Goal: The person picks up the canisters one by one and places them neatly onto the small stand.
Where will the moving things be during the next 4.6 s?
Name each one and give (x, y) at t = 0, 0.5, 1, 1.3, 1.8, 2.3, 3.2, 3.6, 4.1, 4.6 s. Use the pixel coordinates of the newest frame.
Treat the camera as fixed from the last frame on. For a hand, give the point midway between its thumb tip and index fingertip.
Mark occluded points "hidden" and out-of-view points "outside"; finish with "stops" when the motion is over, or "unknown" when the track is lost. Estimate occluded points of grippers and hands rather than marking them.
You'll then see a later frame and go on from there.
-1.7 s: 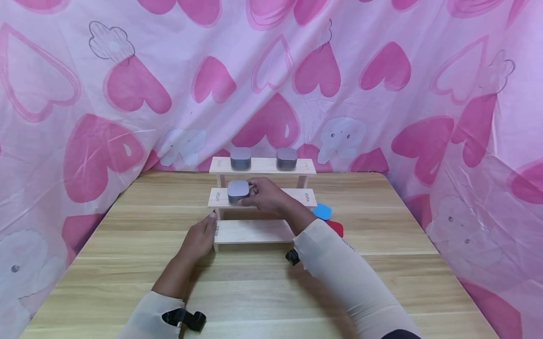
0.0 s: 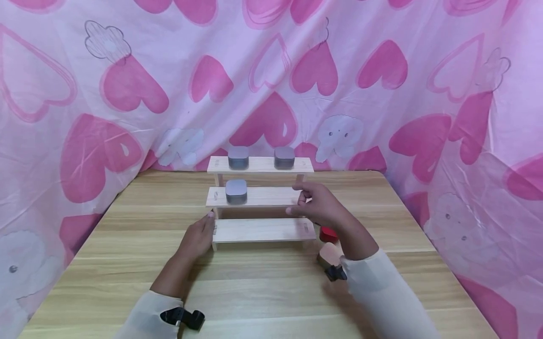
red square canister: (328, 234) (328, 234) (328, 234) (328, 234) (328, 234) (330, 231) (331, 230) (335, 228) (338, 220) (337, 212)
right hand: (289, 199) (314, 210) (333, 217) (337, 221) (336, 233) (335, 234) (333, 237) (337, 236) (339, 225) (339, 216)

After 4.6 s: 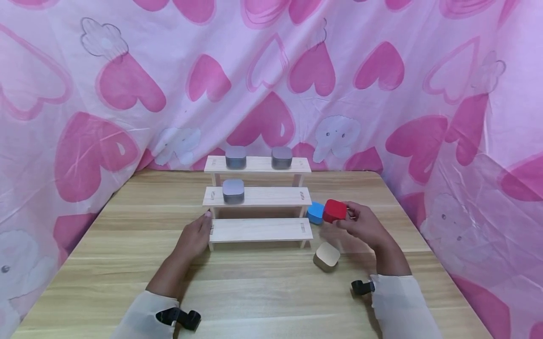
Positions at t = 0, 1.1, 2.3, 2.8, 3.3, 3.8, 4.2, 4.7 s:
red square canister: (334, 212) (311, 196) (286, 192) stops
right hand: (336, 216) (311, 199) (287, 197) (285, 196) (285, 195) (288, 195) (293, 196) (302, 197)

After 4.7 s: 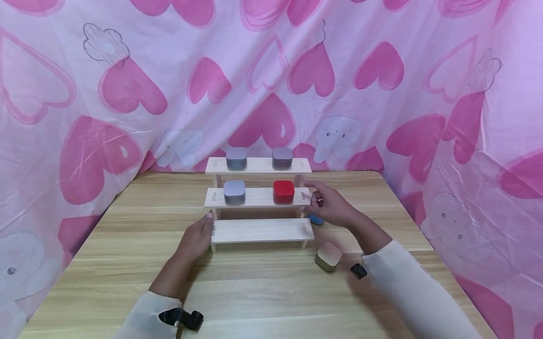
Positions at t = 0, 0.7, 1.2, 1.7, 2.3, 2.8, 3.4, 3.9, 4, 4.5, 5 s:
blue square canister: (316, 219) (316, 219) (316, 219) (318, 213) (317, 213) (318, 213) (318, 213) (318, 213) (318, 212) (322, 211) (324, 209)
right hand: (303, 197) (321, 197) (325, 205) (323, 214) (320, 216) (320, 217) (320, 216) (319, 217) (319, 216) (323, 214) (327, 214)

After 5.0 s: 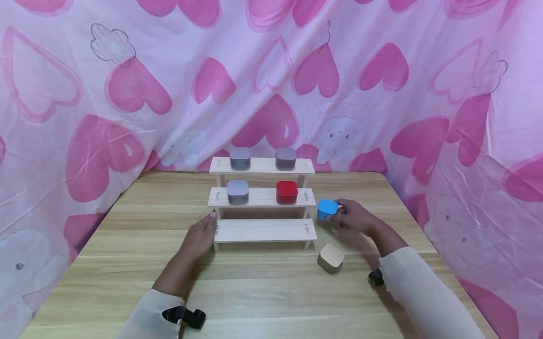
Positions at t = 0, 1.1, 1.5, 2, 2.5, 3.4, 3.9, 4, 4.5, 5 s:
blue square canister: (327, 210) (329, 205) (317, 210) (295, 214) (272, 215) (251, 229) (241, 229) (239, 229) (236, 226) (236, 226)
right hand: (330, 215) (333, 210) (320, 214) (298, 217) (274, 219) (251, 234) (239, 232) (236, 233) (233, 231) (234, 227)

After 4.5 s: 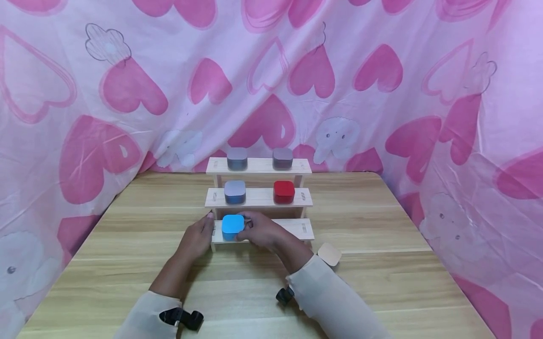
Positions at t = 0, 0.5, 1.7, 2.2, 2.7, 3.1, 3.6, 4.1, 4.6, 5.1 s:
right hand: (230, 231) (231, 227) (262, 233) (285, 239) (307, 238) (321, 242) (331, 249) (331, 257) (330, 258) (329, 262)

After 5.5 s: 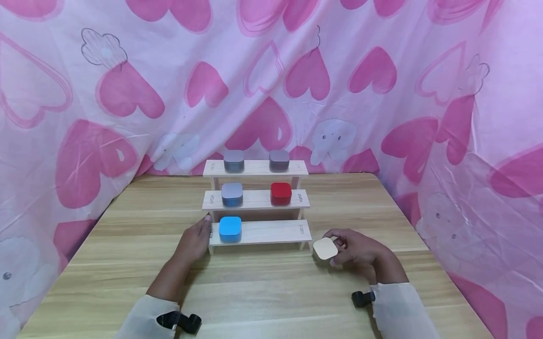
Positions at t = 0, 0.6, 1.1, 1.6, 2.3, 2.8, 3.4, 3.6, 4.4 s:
gold square canister: (325, 251) (330, 249) (331, 241) (321, 223) (292, 222) (285, 224) stops
right hand: (329, 258) (336, 255) (335, 248) (321, 229) (290, 225) (284, 230) (283, 234) (283, 235) (282, 231)

